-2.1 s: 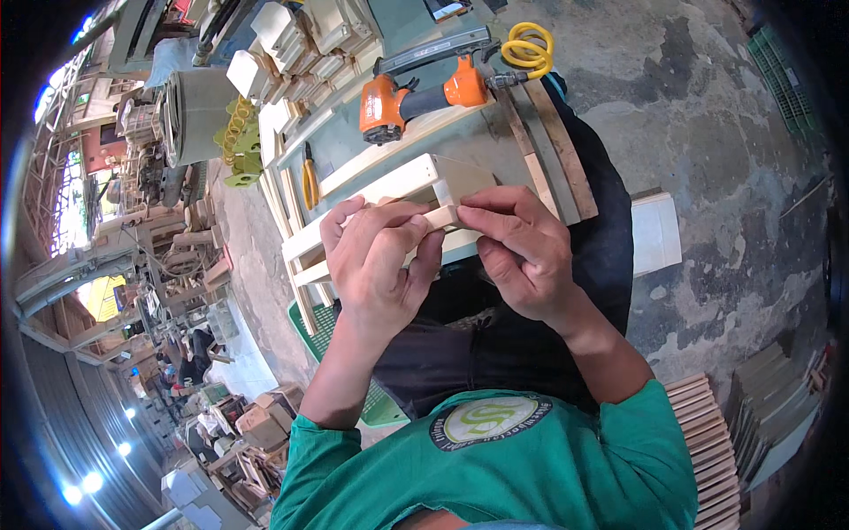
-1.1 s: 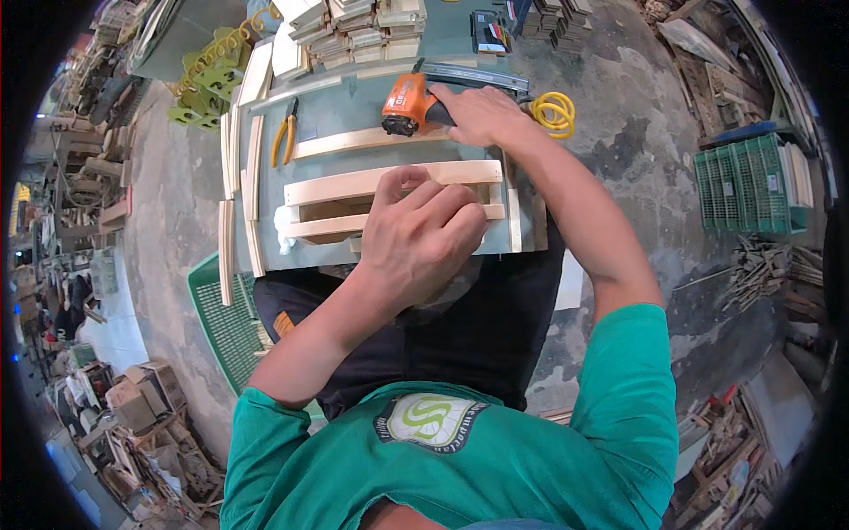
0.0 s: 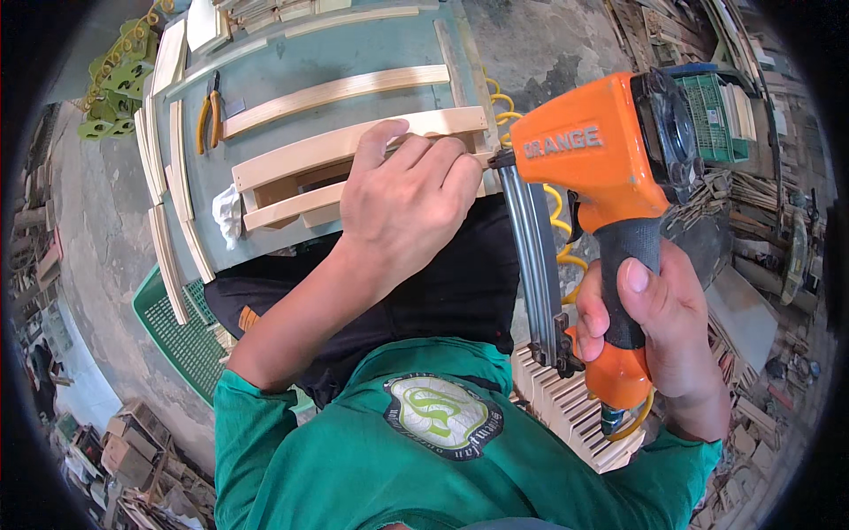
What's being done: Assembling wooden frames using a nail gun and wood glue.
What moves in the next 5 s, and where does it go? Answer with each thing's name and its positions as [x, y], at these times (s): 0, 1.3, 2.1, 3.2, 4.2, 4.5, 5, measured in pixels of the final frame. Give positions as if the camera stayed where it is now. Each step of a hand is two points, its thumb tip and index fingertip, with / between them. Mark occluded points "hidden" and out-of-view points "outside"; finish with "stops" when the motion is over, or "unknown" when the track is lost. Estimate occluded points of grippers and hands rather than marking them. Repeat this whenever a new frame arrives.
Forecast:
slatted wooden tray frame: [361, 170] [353, 173] [310, 180] [336, 174] [346, 173] stops
orange pneumatic nail gun: [610, 219] [404, 51] [374, 72] [374, 72] [374, 72] [405, 66] [391, 66]
left hand: [465, 175]/[458, 173] [412, 250]/[406, 237] [301, 209]/[268, 209] [301, 212]/[272, 216] [318, 199]/[272, 213] [315, 201]/[269, 214] [312, 195]/[274, 205]
right hand: [623, 252]/[596, 276] [424, 78]/[412, 34] [309, 218]/[286, 197] [356, 214]/[323, 196] [431, 126]/[411, 97] [430, 67]/[427, 28] [423, 94]/[406, 41]

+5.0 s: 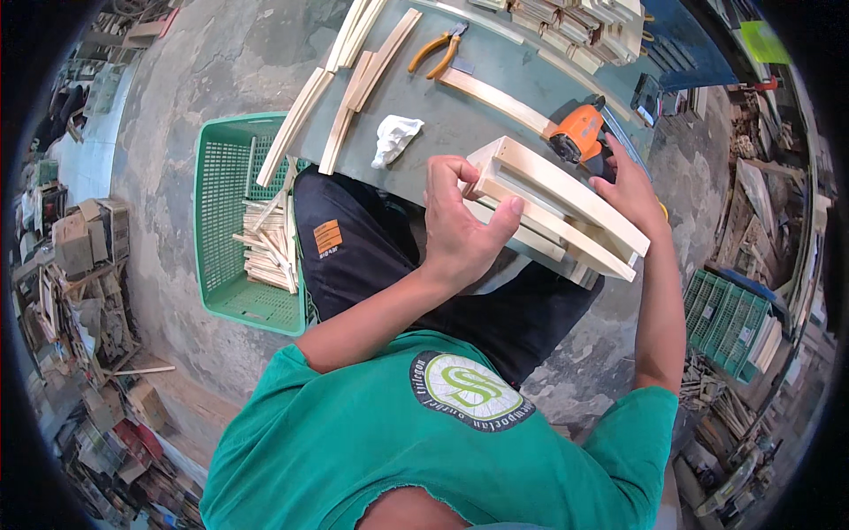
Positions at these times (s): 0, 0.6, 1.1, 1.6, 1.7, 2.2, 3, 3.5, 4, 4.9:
slatted wooden tray frame: [557, 209] [555, 207] [548, 207] [555, 208] [553, 209] [556, 210] [524, 182] [518, 178] [517, 180] [557, 215]
orange pneumatic nail gun: [586, 143] [592, 147] [592, 147] [592, 147] [590, 146] [701, 212] [575, 279] [560, 265] [555, 258] [628, 136]
left hand: [518, 201]/[476, 178] [520, 199]/[477, 177] [510, 194]/[480, 182] [517, 207]/[477, 180] [516, 207]/[476, 181] [514, 210]/[473, 185] [532, 212]/[482, 184] [541, 219]/[482, 186] [541, 220]/[485, 181] [507, 209]/[468, 168]
right hand: [595, 183]/[610, 137] [619, 163]/[626, 139] [487, 198]/[472, 145] [596, 148]/[607, 112] [597, 169]/[609, 125] [693, 236]/[698, 202] [537, 325]/[517, 345] [522, 299]/[501, 326] [512, 295]/[495, 314] [626, 159]/[639, 120]

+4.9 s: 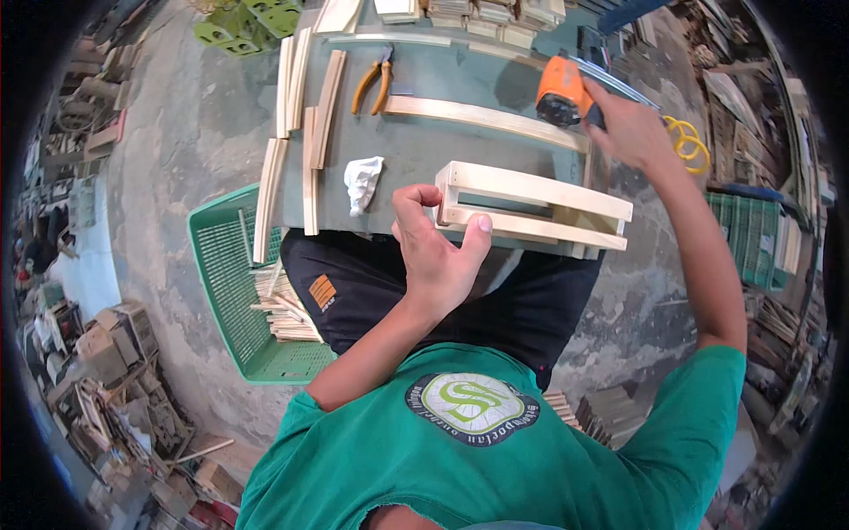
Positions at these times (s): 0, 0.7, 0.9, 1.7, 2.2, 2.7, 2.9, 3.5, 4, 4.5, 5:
slatted wooden tray frame: [531, 209] [522, 206] [507, 191] [646, 273] [554, 394] [484, 505] [493, 517] [491, 505] [491, 505] [491, 505] hidden
orange pneumatic nail gun: [581, 99] [537, 102] [547, 103] stops
left hand: [481, 220]/[433, 193] [423, 233]/[411, 152] [433, 216]/[423, 158] [629, 248]/[619, 216] [567, 308]/[568, 298] [569, 304]/[569, 297] [569, 302]/[568, 293] [567, 300]/[565, 292] [566, 301]/[558, 294] [512, 264]/[503, 254] [533, 411]/[542, 359]
right hand: [587, 123]/[586, 79] [554, 125]/[559, 95] [589, 213]/[589, 158] [641, 319]/[625, 290] [520, 405]/[519, 395] [447, 496]/[445, 485] [455, 514]/[452, 503] [459, 500]/[454, 497] [433, 422]/[433, 423] [596, 328]/[598, 318] [479, 432]/[508, 363]

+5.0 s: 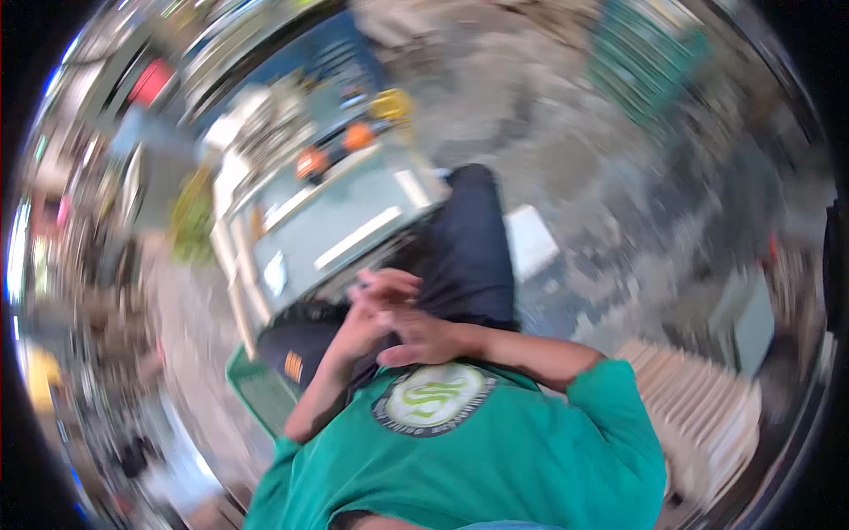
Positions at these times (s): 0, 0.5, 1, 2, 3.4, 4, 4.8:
curved wooden panel with a knot: hidden hidden hidden hidden [240, 224] [352, 197] [397, 157]
pale curved wooden panel: hidden hidden hidden hidden [235, 218] [297, 219] [296, 237]
left hand: [390, 318]/[406, 285] [372, 304]/[386, 250] [349, 273]/[385, 265] [293, 352]/[279, 342] [237, 250]/[255, 223] [305, 255]/[316, 229] [294, 272]/[301, 261]
right hand: [380, 372]/[353, 297] [383, 337]/[347, 266] [357, 306]/[349, 276] [467, 223]/[461, 205] [356, 212]/[355, 194] [351, 203]/[345, 196] [405, 166]/[364, 165]

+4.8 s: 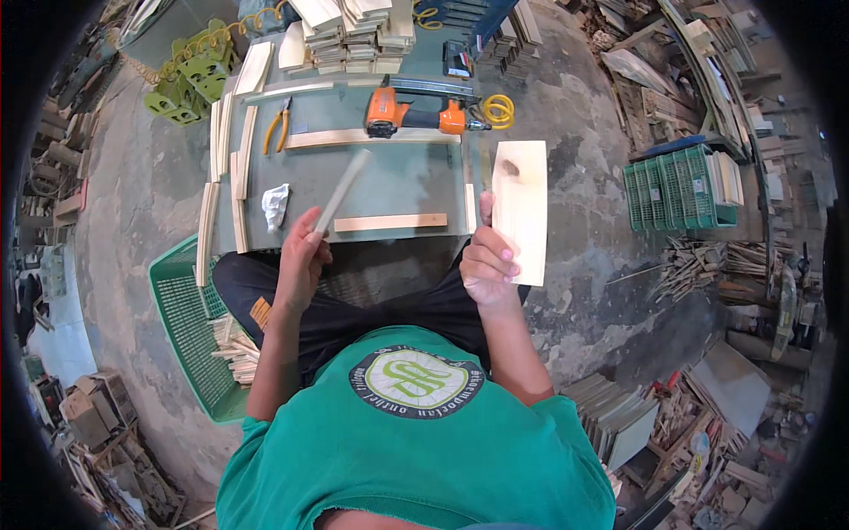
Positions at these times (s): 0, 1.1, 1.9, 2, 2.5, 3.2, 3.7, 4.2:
curved wooden panel with a knot: [519, 212] [536, 247] [538, 249] [538, 248] [536, 246] [520, 229] [433, 223] [414, 237]
pale curved wooden panel: [340, 195] [256, 63] [248, 56] [254, 56] [257, 64] stops
pale curved wooden panel: hidden hidden hidden hidden hidden [235, 68] [416, 231] [398, 239]
left hand: [315, 232]/[321, 215] [266, 75]/[241, 77] [261, 69]/[238, 71] [268, 69]/[243, 69] [290, 61]/[269, 57] [230, 96]/[262, 71] [376, 208]/[414, 199] [404, 245]/[392, 173]
right hand: [514, 219]/[485, 195] [546, 249]/[540, 249] [546, 252]/[541, 250] [546, 252]/[542, 250] [544, 251]/[540, 249] [527, 241]/[533, 223] [450, 224]/[430, 191] [407, 290]/[423, 238]

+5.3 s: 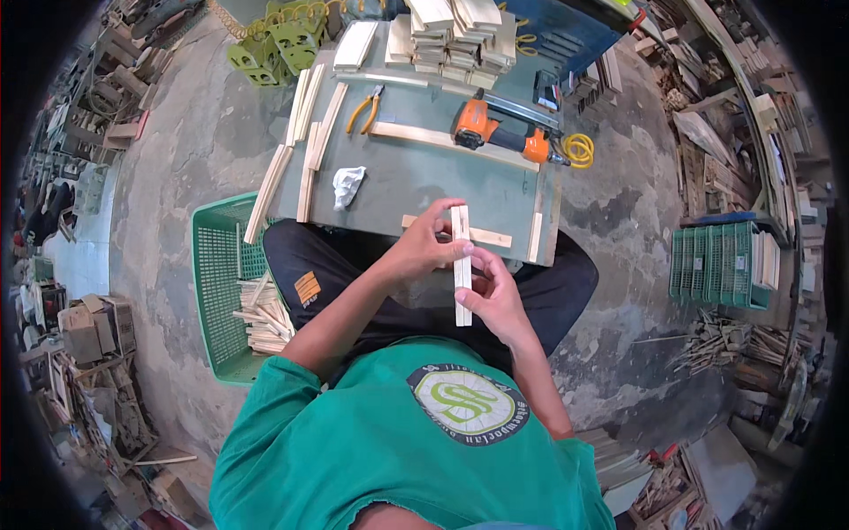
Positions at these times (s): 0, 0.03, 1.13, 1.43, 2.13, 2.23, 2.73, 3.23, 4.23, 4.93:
curved wooden panel with a knot: [466, 265] [465, 266] [447, 262] [442, 262] [469, 192] [471, 193] [483, 201] stops
pale curved wooden panel: [458, 265] [457, 266] [439, 263] [435, 264] [466, 197] [468, 198] [480, 208] stops
pair of curved wooden panels: hidden hidden [428, 5] [428, 5] [428, 5] [428, 5] [427, 3] [386, 49] [410, 180] [372, 166]
left hand: [472, 248]/[464, 204] [471, 247]/[464, 204] [448, 241]/[439, 205] [440, 242]/[428, 206] [300, 222]/[287, 214] [296, 222]/[283, 217] [293, 221]/[285, 222] [294, 193]/[290, 185] [346, 160]/[375, 151] [375, 158]/[358, 139]
right hand: [456, 294]/[466, 249] [455, 295]/[466, 249] [437, 301]/[448, 249] [433, 302]/[442, 250] [486, 226]/[480, 184] [487, 224]/[482, 185] [430, 30]/[451, 7] [401, 84]/[412, 64] [439, 214]/[403, 195] [374, 225]/[388, 188]

